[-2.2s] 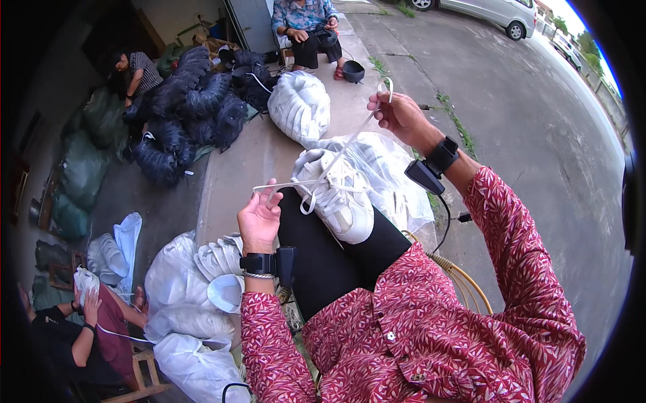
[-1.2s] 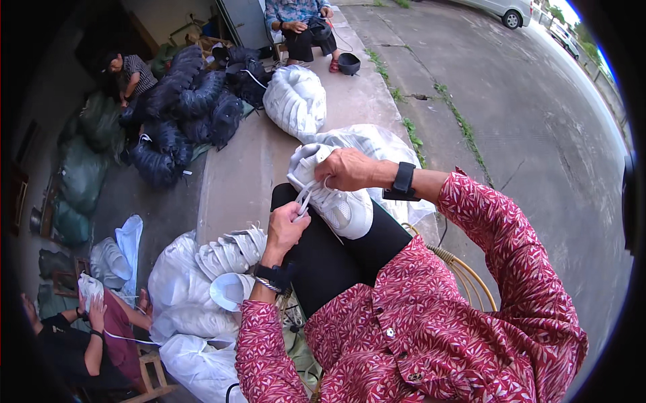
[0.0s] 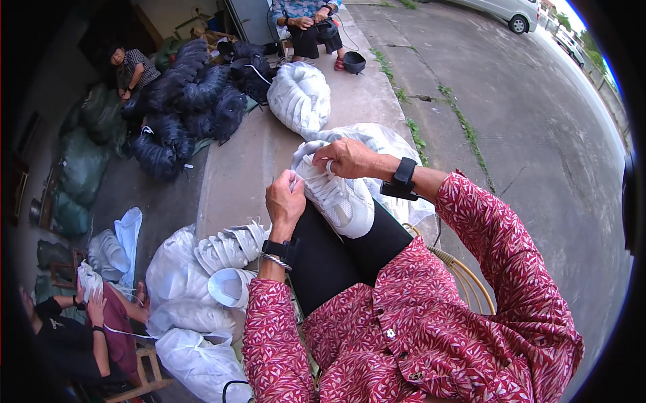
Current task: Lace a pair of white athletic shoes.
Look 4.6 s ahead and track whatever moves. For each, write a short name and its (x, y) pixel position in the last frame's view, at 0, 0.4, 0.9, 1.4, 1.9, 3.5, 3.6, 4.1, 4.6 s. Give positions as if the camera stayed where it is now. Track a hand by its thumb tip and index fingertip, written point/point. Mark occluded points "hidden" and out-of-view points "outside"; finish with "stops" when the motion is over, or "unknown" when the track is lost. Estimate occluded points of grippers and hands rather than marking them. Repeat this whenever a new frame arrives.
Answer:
left hand: (300, 180)/(294, 181) (291, 184)/(288, 185) (323, 181)/(321, 176) (325, 178)/(322, 175) (308, 166)/(309, 165) (294, 189)/(300, 192) (294, 189)/(299, 192) (300, 192)/(303, 198) (299, 185)/(295, 188)
right hand: (333, 162)/(314, 160) (343, 165)/(326, 164) (338, 161)/(332, 157) (334, 156)/(315, 153) (330, 159)/(317, 154) (466, 110)/(458, 112) (465, 113)/(458, 114) (430, 124)/(424, 129) (335, 168)/(336, 169)

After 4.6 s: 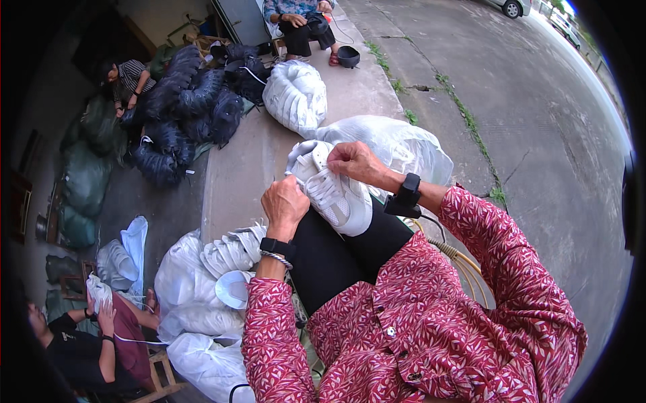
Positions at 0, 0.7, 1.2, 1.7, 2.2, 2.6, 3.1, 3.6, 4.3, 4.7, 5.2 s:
white shoelace: (322, 185) (321, 188) (320, 185) (315, 181) (323, 185) (299, 183) (315, 179) (312, 179) (318, 175) (320, 180) (318, 180)
left hand: (296, 185)/(293, 188) (291, 188)/(288, 178) (300, 182)/(294, 179) (369, 189)/(363, 190) (311, 172)/(315, 168) (261, 206)/(261, 205) (258, 188)/(260, 185) (211, 228)/(216, 223) (281, 181)/(290, 183) (294, 188)/(298, 195) (287, 186)/(291, 192)
right hand: (331, 166)/(332, 166) (327, 162)/(311, 155) (333, 163)/(323, 159) (330, 163)/(320, 158) (327, 168)/(318, 164) (310, 162)/(305, 160) (327, 114)/(321, 127) (314, 139)/(311, 154) (378, 96)/(373, 105) (348, 130)/(344, 140) (338, 143)/(338, 152)

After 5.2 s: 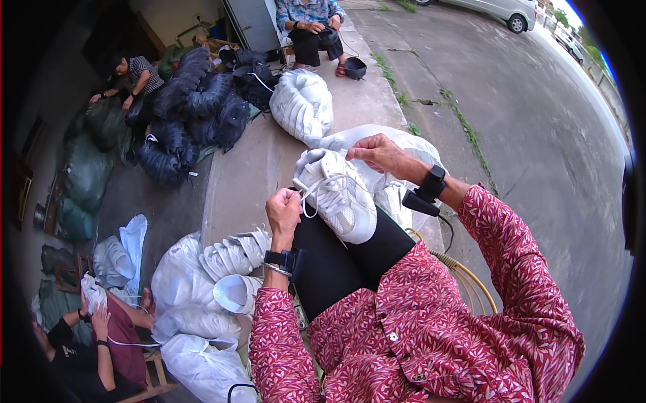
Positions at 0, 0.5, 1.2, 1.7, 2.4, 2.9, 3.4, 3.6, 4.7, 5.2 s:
white athletic shoe upper: (338, 197) (339, 196) (342, 198) (344, 198) (344, 200) (340, 199) (342, 198) (342, 197) (341, 196) (350, 190)
white shoelace: (327, 187) (328, 188) (329, 192) (331, 192) (332, 193) (316, 190) (318, 185) (318, 184) (322, 186) (339, 179)
left hand: (296, 192)/(299, 197) (297, 190)/(298, 195) (298, 187)/(297, 188) (310, 181)/(307, 176) (321, 170)/(322, 168) (269, 207)/(270, 205) (277, 187)/(275, 189) (273, 188)/(273, 190) (246, 184)/(241, 182) (298, 196)/(299, 191)
right hand: (350, 152)/(349, 161) (334, 170)/(344, 179) (334, 171)/(323, 158) (333, 171)/(320, 162) (338, 174)/(327, 165) (325, 168)/(324, 167) (323, 154)/(317, 152) (325, 159)/(321, 157) (329, 152)/(325, 152) (340, 148)/(332, 143)

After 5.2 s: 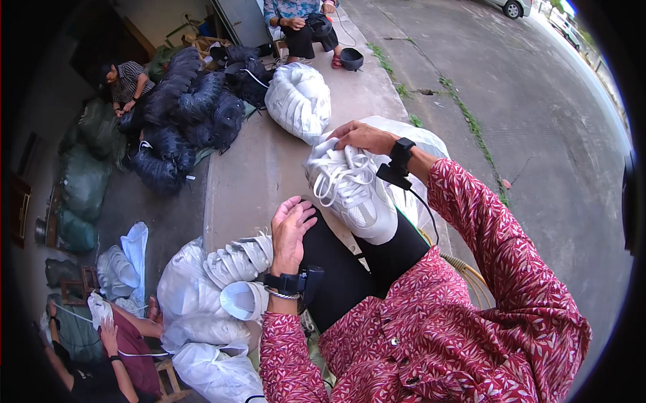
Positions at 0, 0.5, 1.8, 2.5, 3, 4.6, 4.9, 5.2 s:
white athletic shoe upper: (353, 192) (359, 198) (210, 284) (216, 301) (228, 303) (225, 298) stops
left hand: (300, 203)/(301, 197) (323, 193)/(332, 193) (217, 289)/(224, 273) (244, 307)/(238, 309) (253, 307)/(241, 302) (309, 224)/(296, 205) (306, 228)/(294, 209) (311, 227)/(301, 208)
right hand: (341, 149)/(332, 144) (361, 152)/(356, 150) (243, 268)/(206, 256) (371, 152)/(372, 143) (411, 199)/(413, 202) (359, 199)/(354, 211) (348, 193)/(342, 205) (344, 203)/(341, 207)

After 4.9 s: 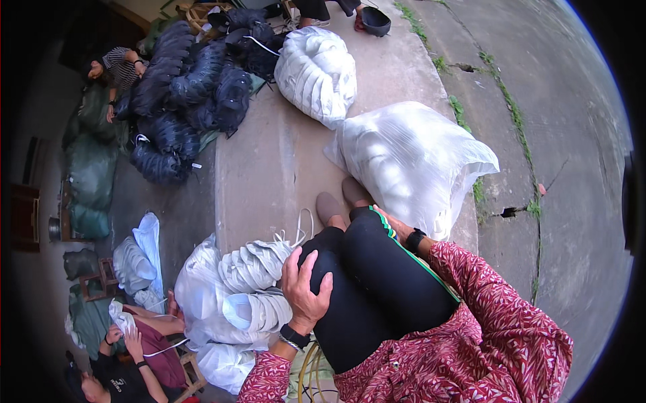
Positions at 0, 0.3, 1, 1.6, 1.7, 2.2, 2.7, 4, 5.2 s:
right hand: (377, 206)/(370, 220) (371, 209)/(368, 215) (373, 224)/(371, 222) (378, 214)/(372, 221) (380, 213)/(373, 218) (370, 216)/(363, 221) (379, 217)/(370, 223) (383, 230)/(376, 235) unknown

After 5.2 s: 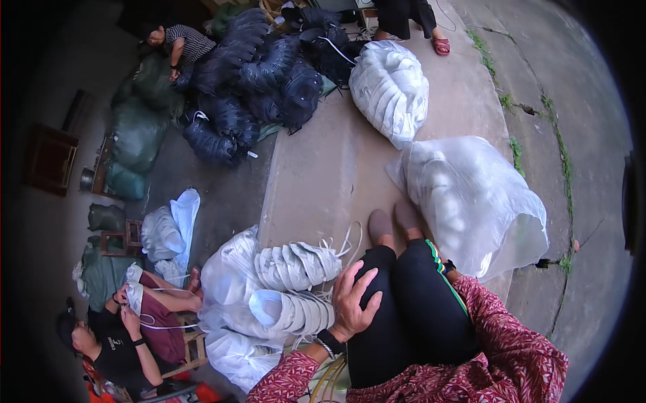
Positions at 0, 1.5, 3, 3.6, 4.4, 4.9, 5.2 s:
left hand: (379, 292)/(375, 270) (383, 293)/(379, 269) (372, 268)/(366, 261) (372, 270)/(368, 261) stops

